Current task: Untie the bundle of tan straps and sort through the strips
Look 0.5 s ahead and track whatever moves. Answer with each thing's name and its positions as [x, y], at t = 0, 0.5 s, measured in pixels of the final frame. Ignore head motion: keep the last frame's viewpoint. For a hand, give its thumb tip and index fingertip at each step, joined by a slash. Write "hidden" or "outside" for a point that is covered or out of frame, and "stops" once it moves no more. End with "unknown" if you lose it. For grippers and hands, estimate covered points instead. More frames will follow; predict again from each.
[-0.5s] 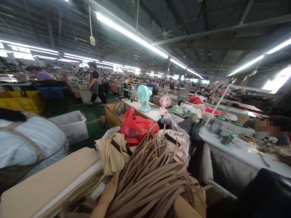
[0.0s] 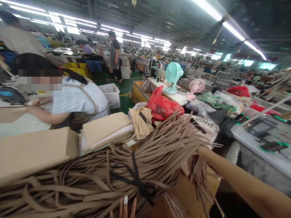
bundle of tan straps: [145, 167] [122, 184]

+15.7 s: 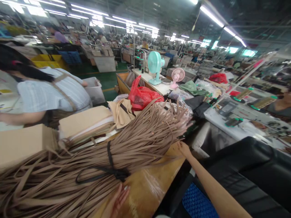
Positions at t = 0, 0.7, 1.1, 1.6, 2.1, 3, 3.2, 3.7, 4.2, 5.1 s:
bundle of tan straps: [107, 160] [99, 174] [96, 174] stops
black tie strap: [113, 170] [113, 170] [113, 170] [116, 166] [116, 173] [116, 172] [115, 175] [114, 183] [113, 181] [57, 206]
left hand: [120, 191]/[124, 185] outside outside [106, 181]/[105, 179] [114, 179]/[116, 183] [115, 185]/[116, 186] [113, 187]/[117, 184] unknown
right hand: [175, 143]/[175, 145] [151, 155]/[150, 154] [156, 152]/[155, 149] [121, 181]/[119, 169] [121, 178]/[120, 181] [129, 166]/[126, 167] [125, 179]/[120, 175] [121, 178]/[120, 178] [101, 169]/[104, 177] [147, 189]/[146, 180]

